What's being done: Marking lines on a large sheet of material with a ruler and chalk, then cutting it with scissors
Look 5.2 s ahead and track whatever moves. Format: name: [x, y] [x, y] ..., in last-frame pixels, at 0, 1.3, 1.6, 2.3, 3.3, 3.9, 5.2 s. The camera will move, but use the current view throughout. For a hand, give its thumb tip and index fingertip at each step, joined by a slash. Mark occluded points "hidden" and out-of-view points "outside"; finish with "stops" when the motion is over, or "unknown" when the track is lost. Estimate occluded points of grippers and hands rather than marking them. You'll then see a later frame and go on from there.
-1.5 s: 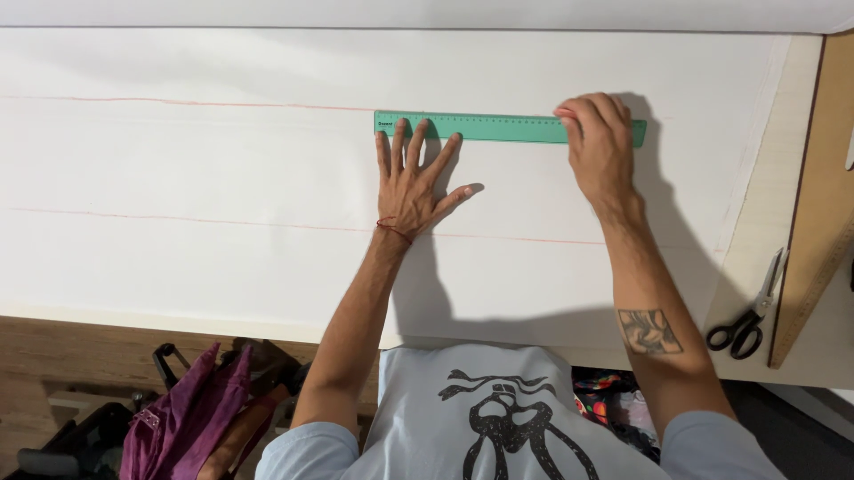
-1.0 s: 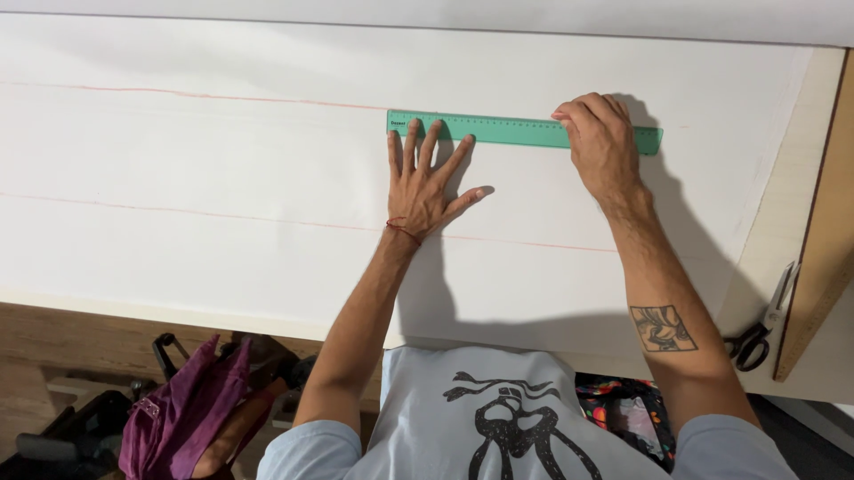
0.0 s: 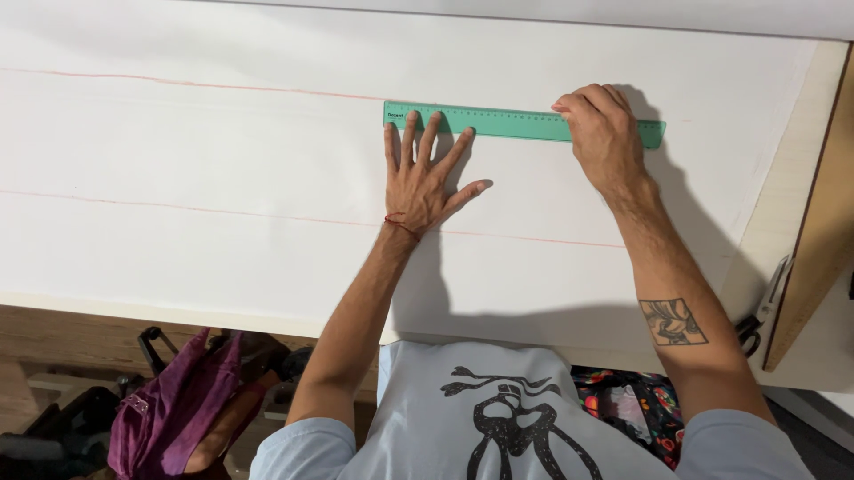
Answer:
green plastic ruler: [524, 125] [529, 129] [575, 148] [630, 138] [644, 139] stops
red tailor's chalk: [559, 109] hidden [725, 167] [732, 168] [750, 164] [696, 124] [788, 133]
left hand: [489, 186]/[470, 130] [490, 190]/[471, 133] [532, 207]/[520, 150] [584, 205]/[577, 144] [598, 203]/[587, 145] [599, 206]/[589, 141] [589, 210]/[584, 145]
right hand: [571, 104]/[559, 107] [605, 119]/[588, 117] [722, 169]/[718, 163] [727, 167]/[728, 162] [754, 167]/[751, 157] [701, 118]/[694, 123] [780, 129]/[779, 133]

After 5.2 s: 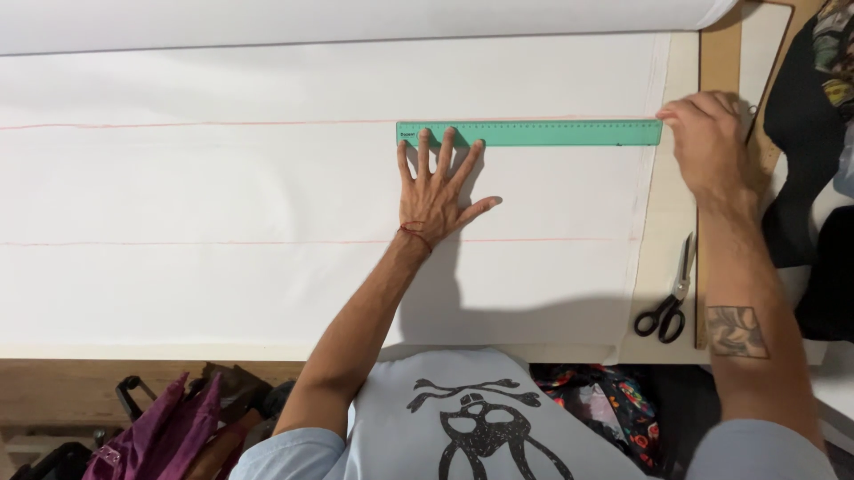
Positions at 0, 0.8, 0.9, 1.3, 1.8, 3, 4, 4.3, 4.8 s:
green plastic ruler: [530, 133] [483, 183] [481, 181] [481, 176] [477, 248] [485, 278] [492, 276] stops
red tailor's chalk: [664, 115] [700, 262] [699, 271] [672, 294] [607, 319] [680, 310] [727, 276] stops
black-handled scissors: [673, 296] [673, 296] [673, 296] [673, 296] [673, 296] [673, 299] [685, 277] [683, 336] [611, 399]
left hand: [499, 203]/[481, 143] [388, 212]/[389, 177] [376, 207]/[377, 174] [374, 199]/[372, 180] [370, 266]/[370, 256] [397, 288]/[394, 268] [600, 342]/[592, 334] [595, 347]/[587, 331] [606, 342]/[596, 331]
right hand: [657, 112]/[657, 116] [694, 260]/[705, 252] [697, 266]/[718, 259] [687, 271]/[700, 279] [588, 300]/[597, 300] [658, 292]/[674, 278] [667, 308]/[702, 286] [655, 341]/[694, 328] [614, 426]/[592, 430]

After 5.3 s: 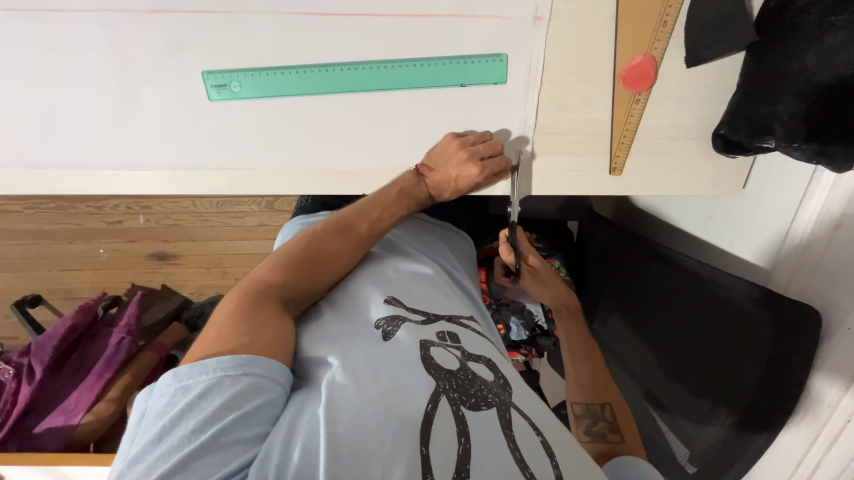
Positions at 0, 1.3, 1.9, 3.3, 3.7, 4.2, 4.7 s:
black-handled scissors: [514, 220] [536, 171] [535, 167] [543, 140] [534, 144] [531, 125] [532, 113]
left hand: [513, 167]/[500, 166] [515, 168]/[503, 169] [513, 168]/[502, 170] [505, 189]/[511, 174] [506, 212]/[516, 171] [500, 219]/[514, 177] [492, 218]/[504, 180]
right hand: [492, 248]/[492, 262] [497, 236]/[502, 248] [504, 220]/[508, 230] [510, 191]/[503, 209] [508, 188]/[498, 204] [508, 172]/[491, 184] [511, 164]/[495, 173]

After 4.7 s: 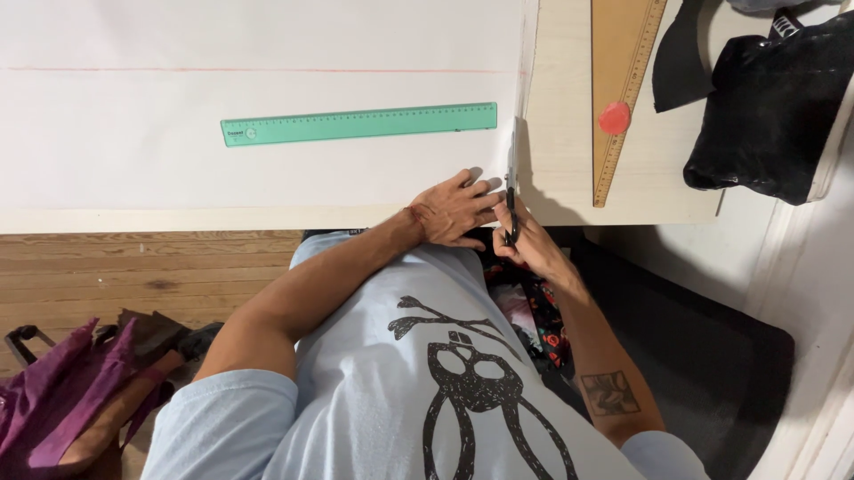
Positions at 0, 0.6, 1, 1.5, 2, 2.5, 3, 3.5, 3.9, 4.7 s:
black-handled scissors: [511, 187] [514, 174] [516, 158] [517, 141] [517, 130] [518, 111] [518, 96] [518, 83] [519, 75] [523, 30]
left hand: [484, 248]/[494, 214] [481, 249]/[503, 213] [481, 250]/[495, 217] [480, 250]/[509, 213] stops
right hand: [500, 200]/[486, 208] [500, 187]/[493, 200] [507, 169]/[500, 187] [504, 155]/[501, 170] [504, 145]/[500, 161] [507, 123]/[504, 143] [506, 105]/[501, 126] [510, 91]/[503, 116] [509, 82]/[502, 106] [513, 36]/[501, 64]

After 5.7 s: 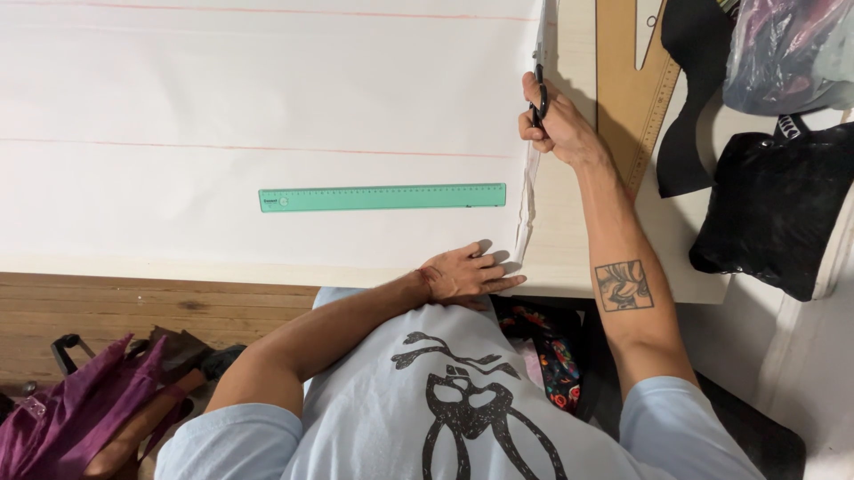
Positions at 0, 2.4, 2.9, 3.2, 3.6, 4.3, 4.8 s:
green plastic ruler: [383, 197] [383, 197] [388, 208] [403, 193] [416, 170] [447, 135] [467, 134]
red tailor's chalk: [621, 199] [621, 199] [621, 199] [621, 199] [625, 201] [550, 187] [552, 184]
black-handled scissors: [539, 69] [652, 301] [606, 141] [631, 78] [644, 88] stops
thin white fabric strip: [527, 200] hidden [581, 11] stops
right hand: [525, 74]/[530, 102] [625, 310]/[621, 305] [590, 177]/[612, 156] [624, 119]/[647, 101] [620, 195]/[648, 186] [546, 181]/[547, 184] [551, 176]/[550, 176]

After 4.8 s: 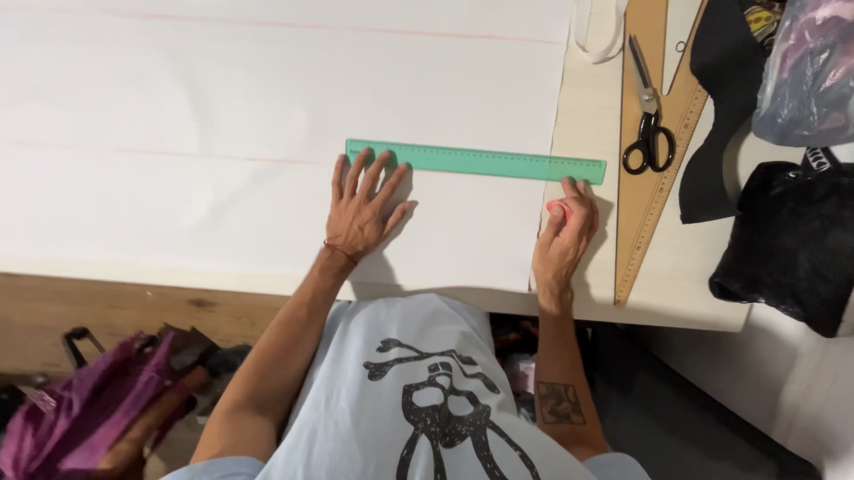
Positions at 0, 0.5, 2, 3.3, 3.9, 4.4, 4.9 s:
green plastic ruler: [475, 161] [471, 162] [518, 148] [466, 127] [473, 127] [475, 138] [475, 137]
red tailor's chalk: [559, 209] [559, 205] [611, 181] [563, 174] [575, 168] [579, 176] [578, 175]
left hand: [412, 201]/[406, 164] [406, 199]/[398, 164] [445, 199]/[444, 158] [423, 178]/[411, 134] [428, 178]/[418, 133] [430, 191]/[421, 146] [430, 191]/[421, 145]
right hand: [558, 203]/[557, 202] [566, 204]/[567, 196] [623, 178]/[620, 170] [570, 171]/[567, 164] [580, 163]/[578, 150] [586, 168]/[581, 155] [585, 169]/[579, 158]

